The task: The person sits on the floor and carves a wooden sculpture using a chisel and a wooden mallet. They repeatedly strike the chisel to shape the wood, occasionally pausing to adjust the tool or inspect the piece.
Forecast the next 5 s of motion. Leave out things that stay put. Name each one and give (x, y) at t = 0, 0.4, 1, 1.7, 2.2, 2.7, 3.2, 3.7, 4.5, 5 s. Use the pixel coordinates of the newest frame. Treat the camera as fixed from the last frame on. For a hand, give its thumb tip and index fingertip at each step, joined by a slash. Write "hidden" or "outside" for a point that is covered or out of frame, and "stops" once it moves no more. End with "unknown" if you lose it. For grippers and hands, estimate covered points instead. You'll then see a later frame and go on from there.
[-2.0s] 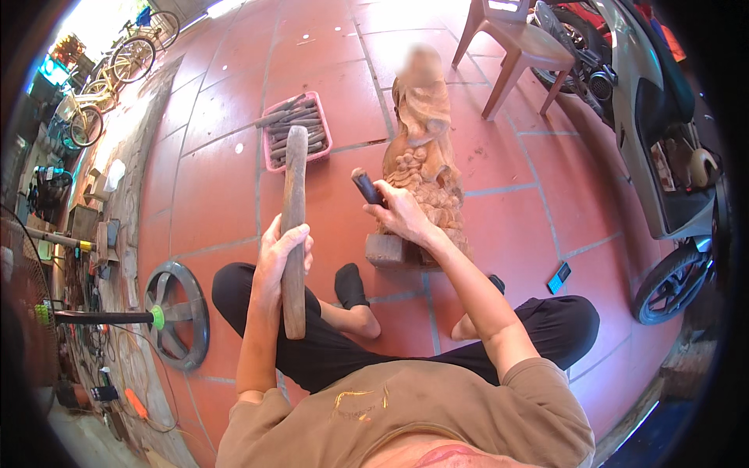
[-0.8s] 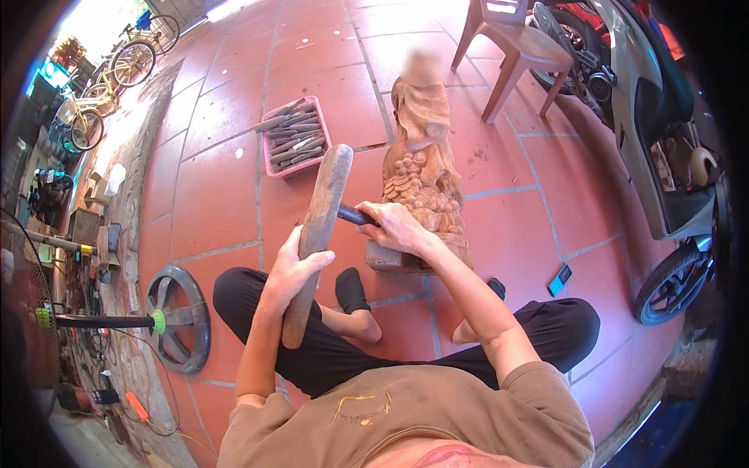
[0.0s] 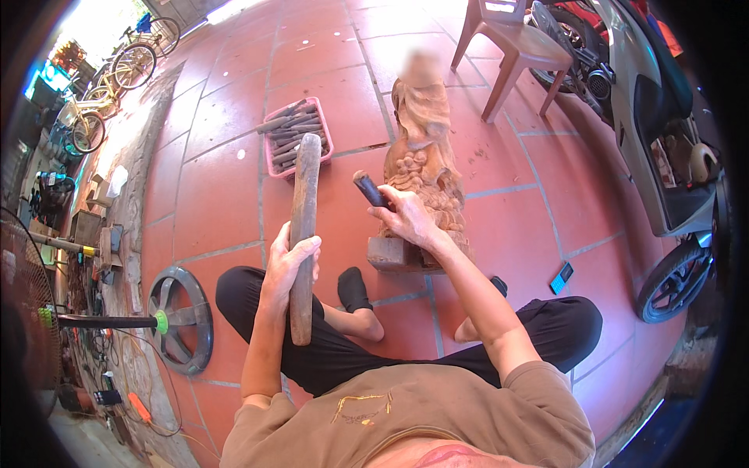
long wooden mallet: (303, 234) (310, 223) (309, 217) (316, 231) (319, 231) (315, 226) (309, 227) (318, 227) (312, 228) (305, 227)
dark-handled chisel: (376, 197) (372, 206) (374, 208) (425, 167) (396, 180) (377, 201) (374, 201) (377, 197) (389, 188) (375, 194)
left hand: (318, 238)/(312, 230) (326, 232)/(318, 218) (328, 236)/(315, 214) (334, 242)/(325, 225) (336, 240)/(327, 221) (333, 236)/(323, 217) (326, 236)/(316, 218) (337, 239)/(322, 217) (332, 237)/(319, 217) (325, 231)/(311, 211)
right hand: (373, 212)/(377, 197) (372, 220)/(375, 204) (373, 221)/(376, 206) (413, 173)/(411, 166) (388, 190)/(386, 176) (375, 215)/(372, 194) (370, 217)/(371, 194) (383, 208)/(374, 187) (376, 208)/(383, 179) (373, 207)/(372, 190)

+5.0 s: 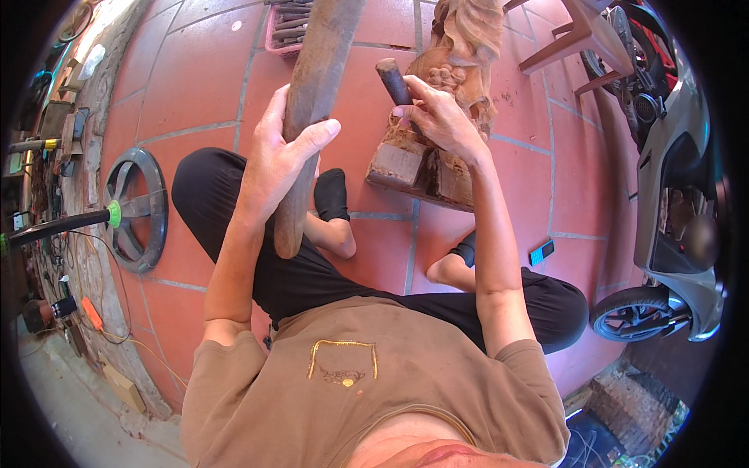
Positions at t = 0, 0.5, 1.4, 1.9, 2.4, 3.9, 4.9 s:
long wooden mallet: (308, 111) (316, 113) (283, 104) (307, 130) (298, 118) (296, 126) (285, 138)
dark-handled chisel: (400, 95) (392, 96) (393, 102) (423, 84) (394, 90) (383, 92) (455, 72)
left hand: (336, 123)/(320, 92) (343, 129)/(328, 99) (313, 115)/(301, 90) (336, 134)/(326, 121) (325, 125)/(314, 106) (315, 117)/(310, 110) (305, 116)/(305, 117)
right hand: (394, 109)/(397, 90) (387, 114)/(392, 92) (389, 118)/(393, 97) (411, 96)/(412, 84) (387, 104)/(391, 85) (386, 107)/(386, 89) (434, 74)/(442, 63)

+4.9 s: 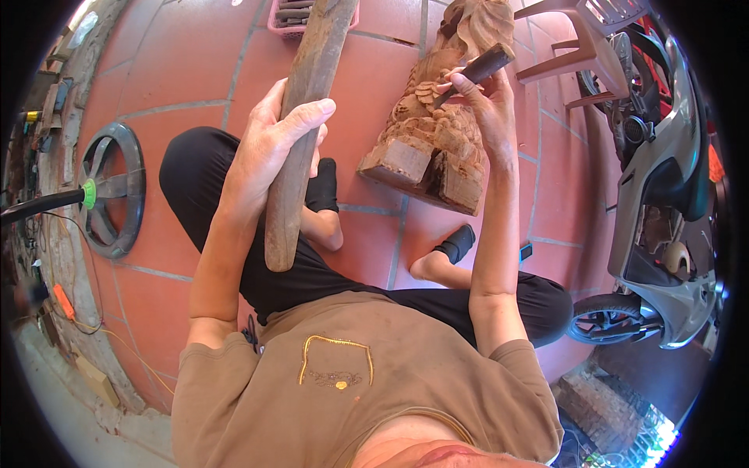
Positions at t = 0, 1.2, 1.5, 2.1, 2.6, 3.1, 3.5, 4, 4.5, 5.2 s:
long wooden mallet: (302, 117) (316, 91) (333, 102) (302, 77) (329, 112) (320, 114) (305, 107) (315, 79) (325, 74) (323, 87)
dark-handled chisel: (473, 74) (404, 88) (404, 90) (403, 90) (405, 91) (407, 69) (437, 44) (425, 59) (412, 74) (404, 77)
left hand: (330, 96)/(324, 97) (353, 109)/(333, 91) (355, 116)/(338, 94) (344, 94)/(321, 83) (361, 118)/(345, 106) (352, 107)/(339, 100) (336, 95)/(327, 92) (337, 88)/(321, 83) (346, 85)/(327, 83) (344, 87)/(334, 77)
right hand: (453, 73)/(460, 63) (395, 105)/(402, 79) (396, 105)/(403, 80) (396, 106)/(402, 79) (398, 105)/(403, 81) (397, 76)/(404, 53) (439, 42)/(430, 24) (418, 66)/(416, 44) (405, 86)/(402, 63) (399, 86)/(398, 65)

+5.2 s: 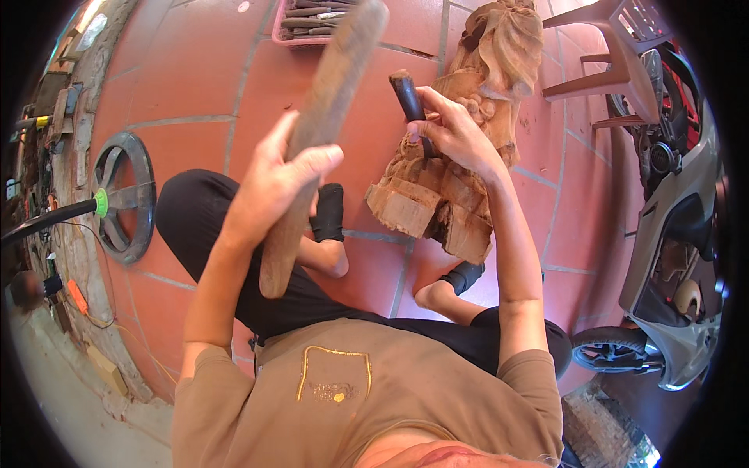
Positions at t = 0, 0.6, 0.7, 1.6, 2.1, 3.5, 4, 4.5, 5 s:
long wooden mallet: (311, 143) (281, 108) (280, 96) (296, 143) (286, 137) (313, 136) (298, 146) (298, 144) (308, 149)
dark-handled chisel: (413, 112) (413, 110) (413, 107) (428, 108) (410, 107) (412, 109) (443, 107) (410, 108) (396, 112)
left hand: (334, 147)/(326, 127) (330, 81)/(315, 83) (327, 58)/(313, 58) (357, 100)/(341, 98) (339, 93)/(330, 89) (353, 112)/(336, 101) (352, 118)/(339, 113) (349, 116)/(335, 107) (347, 128)/(332, 116)
right hand: (408, 125)/(408, 98) (408, 124)/(406, 98) (408, 123)/(406, 97) (418, 119)/(422, 95) (403, 116)/(404, 94) (406, 118)/(407, 96) (429, 110)/(434, 95) (401, 118)/(403, 92) (391, 126)/(391, 103)

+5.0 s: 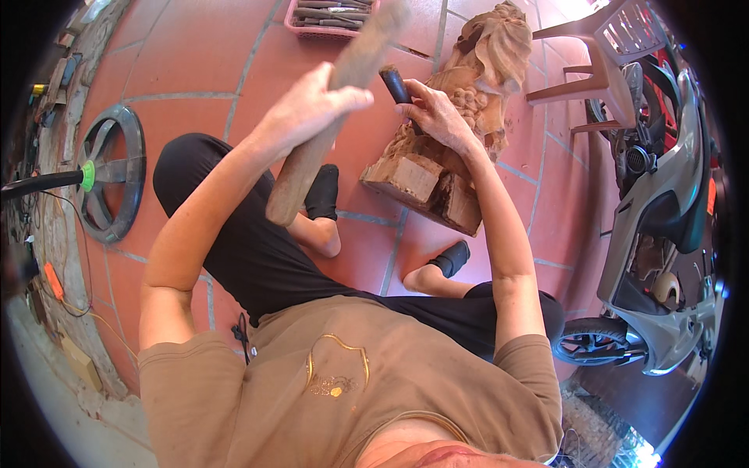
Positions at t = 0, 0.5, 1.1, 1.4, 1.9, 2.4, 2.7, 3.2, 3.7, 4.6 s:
long wooden mallet: (330, 112) (330, 123) (324, 104) (330, 105) (325, 103) (324, 105) (323, 112) (337, 90) (333, 121) (326, 95)
dark-handled chisel: (401, 96) (402, 96) (416, 92) (417, 94) (419, 94) (413, 85) (403, 100) (390, 106) (387, 104) (385, 97)
left hand: (372, 94)/(353, 88) (371, 94)/(353, 96) (370, 82)/(351, 88) (376, 82)/(356, 86) (372, 78)/(352, 84) (372, 74)/(355, 82) (376, 75)/(359, 83) (363, 79)/(353, 85) (362, 111)/(346, 106) (355, 78)/(338, 85)
right hand: (396, 108)/(397, 89) (398, 108)/(398, 90) (407, 99)/(412, 85) (409, 100)/(413, 84) (410, 100)/(416, 81) (405, 89)/(408, 73) (397, 106)/(397, 90) (389, 117)/(388, 99) (385, 113)/(388, 102) (384, 110)/(388, 99)

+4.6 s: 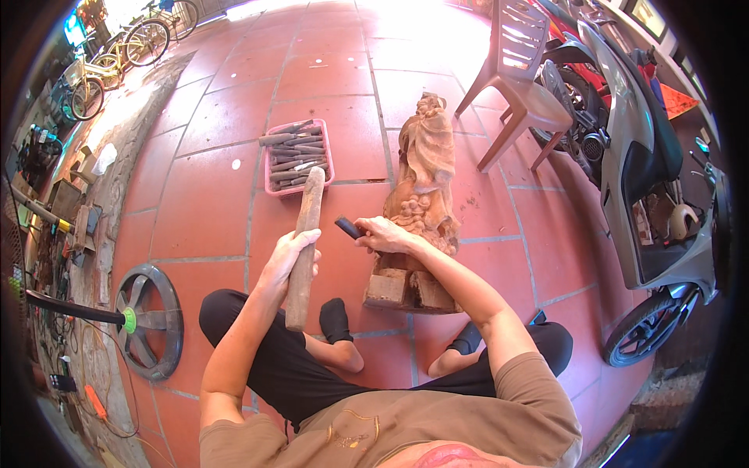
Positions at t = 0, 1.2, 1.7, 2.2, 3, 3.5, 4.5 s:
dark-handled chisel: (355, 232) (375, 216) (391, 215) stops
right hand: (356, 242)/(358, 232) (370, 226)/(366, 210) (383, 222)/(381, 209) (381, 227)/(376, 211) (388, 222)/(382, 202) (386, 222)/(382, 201) (384, 226)/(383, 210)

